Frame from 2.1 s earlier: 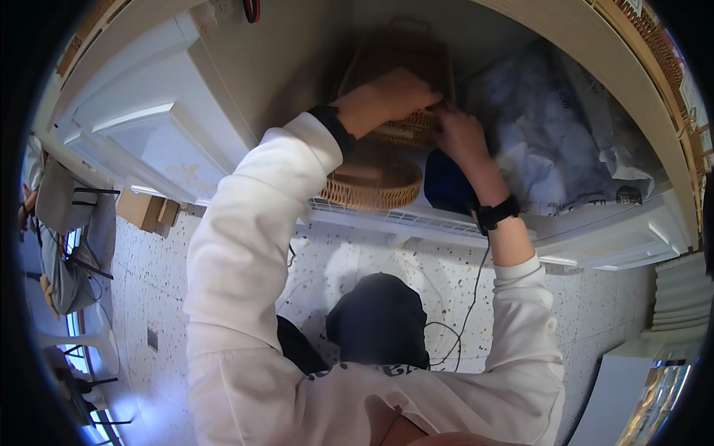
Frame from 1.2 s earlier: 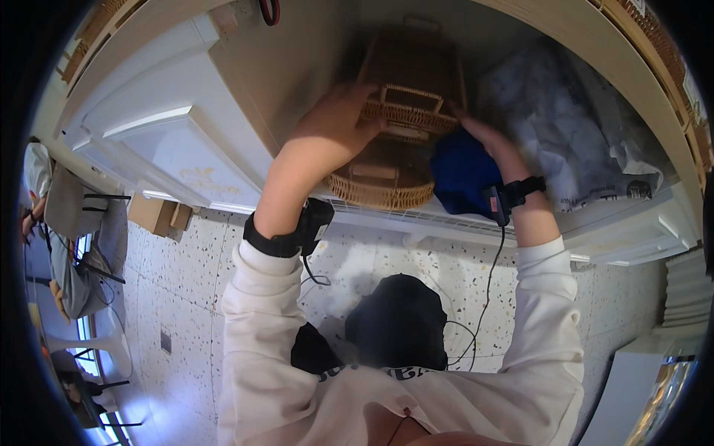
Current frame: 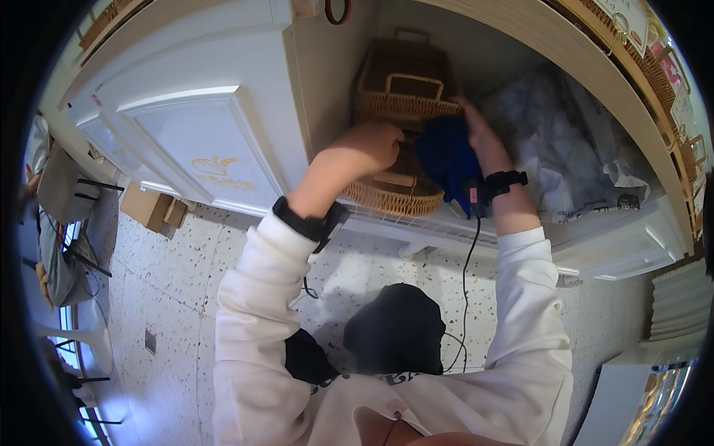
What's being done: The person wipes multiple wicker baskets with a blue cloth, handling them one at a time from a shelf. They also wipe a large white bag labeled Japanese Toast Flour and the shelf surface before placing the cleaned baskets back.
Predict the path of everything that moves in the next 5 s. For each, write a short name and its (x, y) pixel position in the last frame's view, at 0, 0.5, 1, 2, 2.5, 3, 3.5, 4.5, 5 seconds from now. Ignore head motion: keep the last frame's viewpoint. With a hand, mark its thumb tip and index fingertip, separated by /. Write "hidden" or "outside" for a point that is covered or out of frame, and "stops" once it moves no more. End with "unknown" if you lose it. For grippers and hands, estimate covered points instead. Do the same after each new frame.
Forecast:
blue cloth: (448, 159) (452, 155) (446, 144) (436, 170) (454, 170) (472, 156) (502, 153) (554, 207) (543, 306)
rectangular wicker tray with wooden handles: (402, 120) hidden hidden hidden (435, 130) (430, 125) (467, 125) (517, 131) (521, 172)
wicker basket with loop handles: (407, 80) (404, 80) (401, 72) (405, 66) (419, 78) (412, 68) (417, 65) (414, 103) (408, 104)
large white flour bag: (567, 145) (567, 145) (567, 145) (567, 145) (572, 145) (553, 131) (576, 141) (605, 146) (413, 178)
left hand: (394, 146)/(399, 141) (407, 119)/(407, 123) (405, 115)/(420, 97) (408, 100)/(438, 58) (417, 114)/(455, 78) (421, 106)/(441, 72) (426, 107)/(460, 79) (405, 130)/(445, 103) (407, 140)/(430, 136)
right hand: (450, 93)/(441, 101) (457, 88)/(446, 97) (464, 94)/(453, 92) (429, 125)/(429, 118) (450, 116)/(449, 109) (466, 111)/(464, 104) (499, 106)/(497, 98) (563, 133)/(562, 123) (578, 225)/(579, 198)

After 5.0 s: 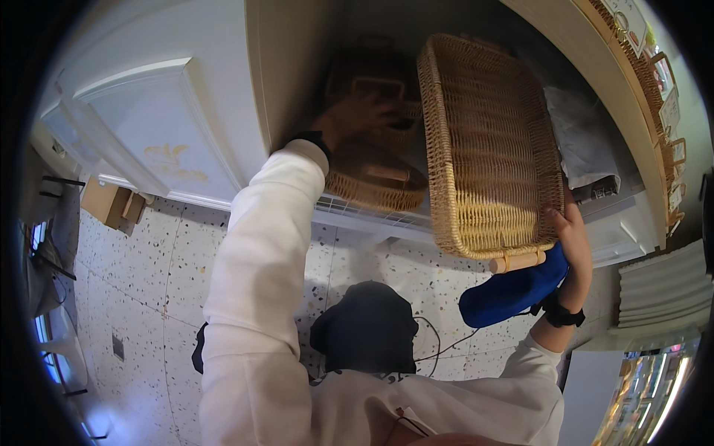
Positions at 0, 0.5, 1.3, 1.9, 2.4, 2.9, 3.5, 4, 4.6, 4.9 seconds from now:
blue cloth: (513, 292) (483, 341) (469, 297) (327, 301) (198, 298) (208, 301) (257, 347) (191, 293) (193, 265) (238, 280)
rectangular wicker tray with wooden handles: (491, 151) (480, 184) (314, 351) (206, 292) (215, 300) (207, 294) (184, 299) (193, 289) (212, 288) (217, 292)
wicker basket with loop handles: (374, 84) (353, 94) hidden hidden hidden hidden hidden hidden hidden hidden
left hand: (370, 120)/(395, 117) (374, 232)/(365, 208) (313, 429)/(285, 406) (179, 308)/(188, 313) (171, 292)/(201, 276) (175, 284)/(197, 277) (148, 292)/(160, 283) (175, 286)/(188, 287) (208, 300)/(212, 291) (233, 326)/(231, 327)
right hand: (549, 210)/(550, 184) (527, 235)/(521, 206) (434, 311)/(382, 290) (254, 239)/(277, 258) (205, 312)/(194, 298) (220, 314)/(207, 305) (274, 350)/(256, 349) (201, 304)/(187, 293) (206, 276)/(189, 266) (211, 246)/(212, 237)

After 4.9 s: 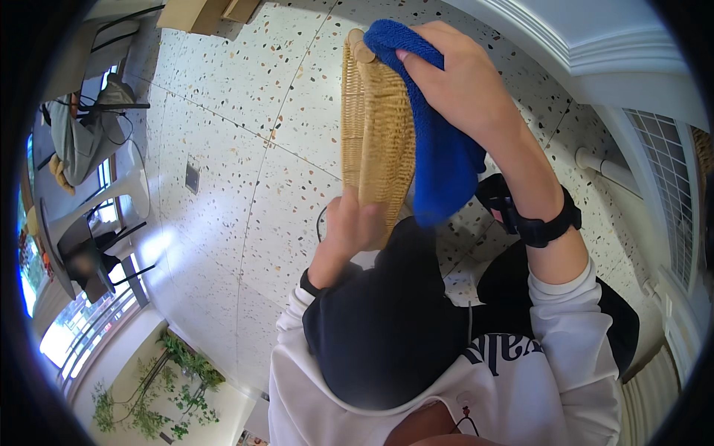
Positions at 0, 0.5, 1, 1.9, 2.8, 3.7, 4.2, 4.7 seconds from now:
blue cloth: (437, 134) (471, 84) (470, 146) (459, 144) (453, 99) (429, 84) (436, 87) (371, 146)
rectangular wicker tray with wooden handles: (377, 139) (410, 140) (424, 171) (407, 182) (404, 152) (362, 144) (375, 149) (371, 137)
left hand: (379, 199)/(374, 197) (402, 241)/(390, 227) (414, 243)/(421, 221) (419, 200)/(406, 169) (395, 281)/(384, 245) (338, 257)/(341, 235) (353, 272)/(371, 237) (322, 112)/(347, 121)
right hand: (401, 52)/(401, 36) (437, 37)/(420, 38) (440, 85)/(439, 69) (437, 82)/(428, 63) (429, 52)/(413, 48) (439, 38)/(410, 45) (439, 29)/(424, 29) (360, 112)/(369, 88)

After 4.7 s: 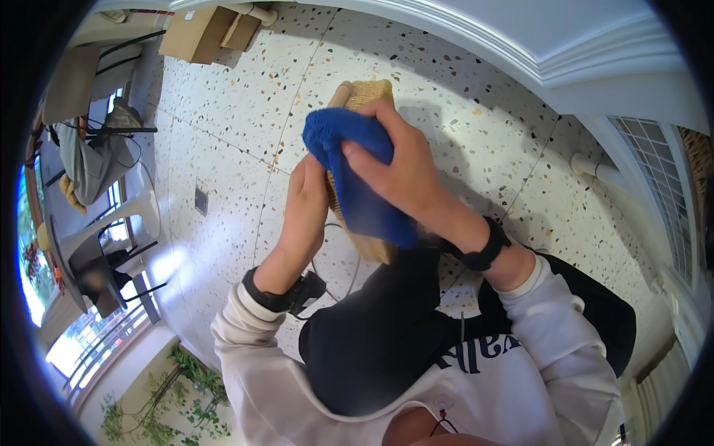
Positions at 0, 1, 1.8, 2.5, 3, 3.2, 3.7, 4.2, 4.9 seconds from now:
blue cloth: (359, 178) (449, 95) (458, 178) (440, 122) (354, 137) (366, 147) (426, 182) (368, 147) (380, 153)
rectangular wicker tray with wooden handles: (363, 167) (332, 188) (359, 212) (356, 150) (363, 142) (364, 147) (343, 142) (385, 158) (357, 156)
left hand: (315, 147)/(340, 152) (232, 233)/(220, 211) (295, 289)/(282, 293) (280, 143)/(280, 129) (300, 149)/(269, 133) (315, 152)/(272, 135) (299, 146)/(252, 133) (335, 164)/(297, 123) (311, 168)/(277, 135)
right hand: (347, 149)/(355, 124) (459, 82)/(441, 56) (400, 116)/(392, 137) (419, 124)/(418, 83) (301, 142)/(295, 118) (321, 165)/(308, 147) (390, 222)/(382, 218) (356, 123)/(338, 108) (369, 135)/(357, 115)

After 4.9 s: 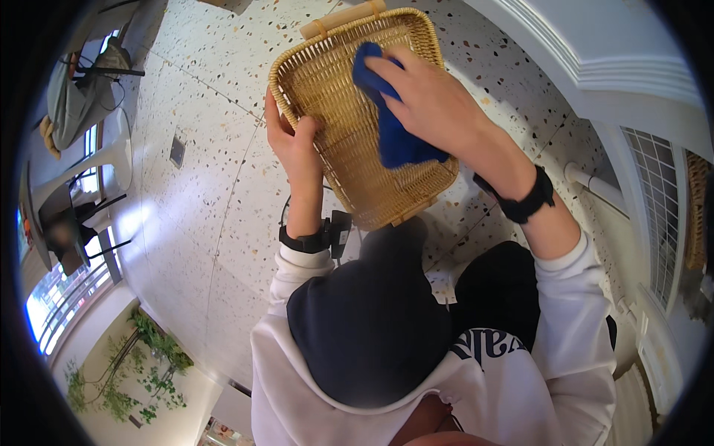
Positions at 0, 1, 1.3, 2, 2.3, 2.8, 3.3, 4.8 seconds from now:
blue cloth: (393, 116) (366, 117) (369, 117) (408, 157) (399, 182) (407, 97) (398, 139) (391, 153)
rectangular wicker tray with wooden handles: (364, 117) (390, 120) (391, 120) (336, 113) (334, 114) (348, 118) (306, 126) (375, 104)
left hand: (312, 121)/(281, 81) (341, 122)/(298, 84) (344, 123)/(305, 84) (282, 121)/(258, 90) (281, 126)/(250, 91) (306, 122)/(257, 80) (254, 135)/(208, 101) (328, 139)/(260, 102)
right hand: (384, 96)/(377, 72) (347, 101)/(349, 82) (355, 94)/(340, 80) (420, 138)/(415, 131) (409, 161)/(411, 159) (414, 82)/(394, 67) (409, 154)/(396, 139) (393, 114)/(366, 88)

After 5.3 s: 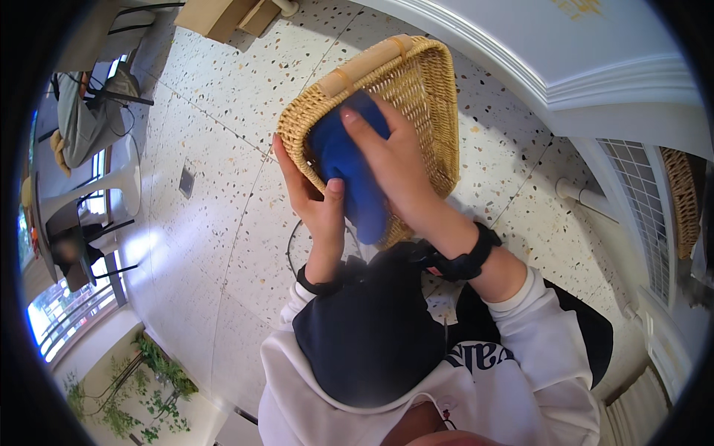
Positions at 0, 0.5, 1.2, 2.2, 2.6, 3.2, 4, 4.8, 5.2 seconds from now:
blue cloth: (351, 165) (379, 229) (427, 163) (613, 286) (660, 335) (649, 286) (682, 287) (684, 256) (663, 292)
rectangular wicker tray with wooden handles: (374, 136) (348, 141) (384, 171) (276, 87) (245, 69) (314, 98) (344, 90) (341, 89) (421, 84)
left hand: (337, 180)/(271, 137) (280, 151)/(252, 135) (331, 180)/(305, 123) (199, 156)/(148, 141) (155, 157)/(105, 157) (208, 170)/(153, 139) (257, 162)/(181, 122) (187, 191)/(157, 122) (143, 281)/(92, 128)
right hand: (344, 112)/(342, 100) (368, 228)/(358, 219) (427, 131)/(433, 128) (533, 336)/(548, 315) unknown

